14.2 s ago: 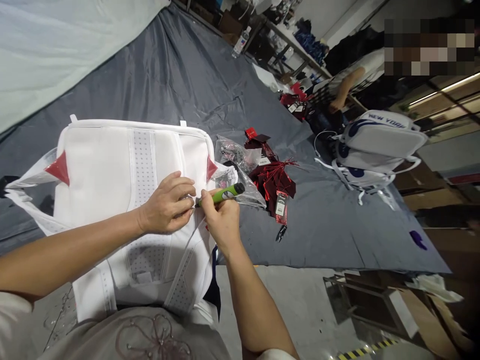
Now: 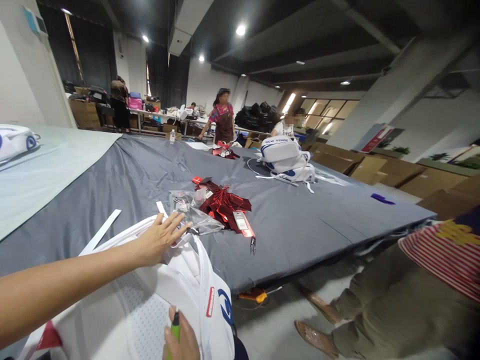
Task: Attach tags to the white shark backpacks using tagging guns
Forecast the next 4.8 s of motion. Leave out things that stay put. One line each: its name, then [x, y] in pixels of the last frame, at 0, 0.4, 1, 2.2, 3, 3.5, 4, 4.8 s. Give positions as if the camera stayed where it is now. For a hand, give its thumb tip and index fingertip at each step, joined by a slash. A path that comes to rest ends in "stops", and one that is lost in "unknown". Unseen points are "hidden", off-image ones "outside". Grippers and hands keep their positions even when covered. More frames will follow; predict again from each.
white shark backpack: [139, 305] [138, 305] [136, 312] [140, 299] [144, 292] [147, 292] [147, 291] [140, 289]
green-handled awl tool: [175, 328] [169, 286] [161, 310] [178, 256] [180, 254] [182, 254] [180, 256] [174, 270]
left hand: [161, 259]/[189, 225] [166, 256]/[187, 226] [159, 259]/[187, 230] [160, 249]/[176, 217] [160, 245]/[177, 216] [153, 245]/[173, 213] [157, 248]/[171, 211] [157, 240]/[170, 212]
right hand: [174, 331]/[170, 318] [166, 272]/[167, 254] [160, 296]/[155, 283] [176, 264]/[183, 234] [174, 261]/[182, 234] [173, 262]/[184, 236] [175, 258]/[184, 237] [172, 270]/[160, 263]

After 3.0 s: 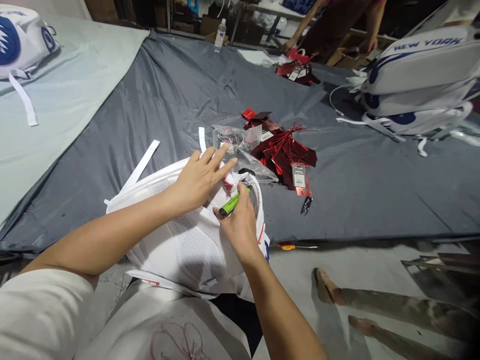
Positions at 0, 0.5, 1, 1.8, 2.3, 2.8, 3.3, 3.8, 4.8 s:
white shark backpack: [193, 232] [197, 233] [197, 232] [190, 230] [189, 232] [190, 231] [190, 232] [190, 233] [203, 216]
green-handled awl tool: [231, 204] [232, 204] [232, 206] [227, 222] [228, 224] [229, 226] [226, 227] [227, 223] [214, 226]
left hand: [208, 190]/[235, 160] [201, 190]/[230, 155] [205, 192]/[228, 152] [206, 185]/[225, 153] [206, 186]/[225, 153] [205, 184]/[225, 154] [205, 183]/[225, 154] [204, 183]/[225, 154] [199, 181]/[220, 158]
right hand: [222, 209]/[236, 182] [221, 209]/[237, 185] [225, 207]/[239, 187] [224, 220]/[211, 211] [227, 224]/[207, 213] [226, 225]/[208, 213] [221, 223]/[206, 212] [217, 218]/[211, 211] [204, 224]/[208, 223]

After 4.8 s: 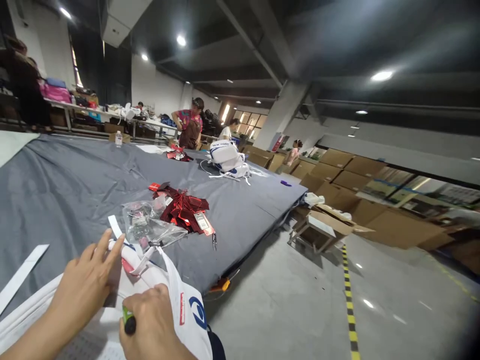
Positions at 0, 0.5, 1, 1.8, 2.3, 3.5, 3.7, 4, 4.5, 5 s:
white shark backpack: [113, 315] [114, 313] outside outside outside outside outside outside outside outside
green-handled awl tool: [129, 319] [128, 318] [114, 330] [114, 359] [118, 340] [101, 330] [90, 324] [102, 314] [102, 309] [96, 312]
left hand: [102, 273]/[122, 239] [100, 270]/[120, 241] [82, 311]/[104, 249] [71, 315]/[114, 245] [72, 315]/[96, 244] [72, 297]/[87, 240] [74, 294]/[89, 241] [75, 290]/[92, 240] stops
right hand: [116, 326]/[121, 321] [118, 327]/[119, 325] [110, 341]/[102, 339] outside/[89, 349] [108, 344]/[103, 328] [87, 333]/[79, 319] [85, 326]/[78, 313] [94, 316]/[88, 303] [91, 311]/[85, 300] [89, 308]/[80, 300]

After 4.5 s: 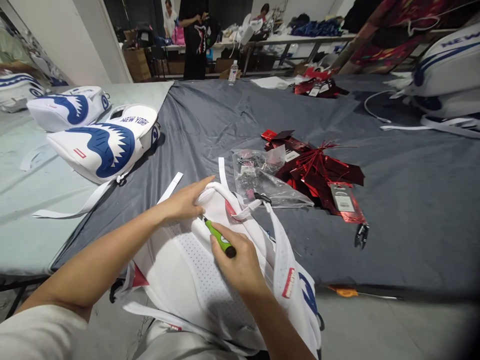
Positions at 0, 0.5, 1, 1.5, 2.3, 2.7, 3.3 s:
white shark backpack: [214, 270] [204, 263] [203, 251] [205, 254] [207, 254] [211, 254] [207, 256]

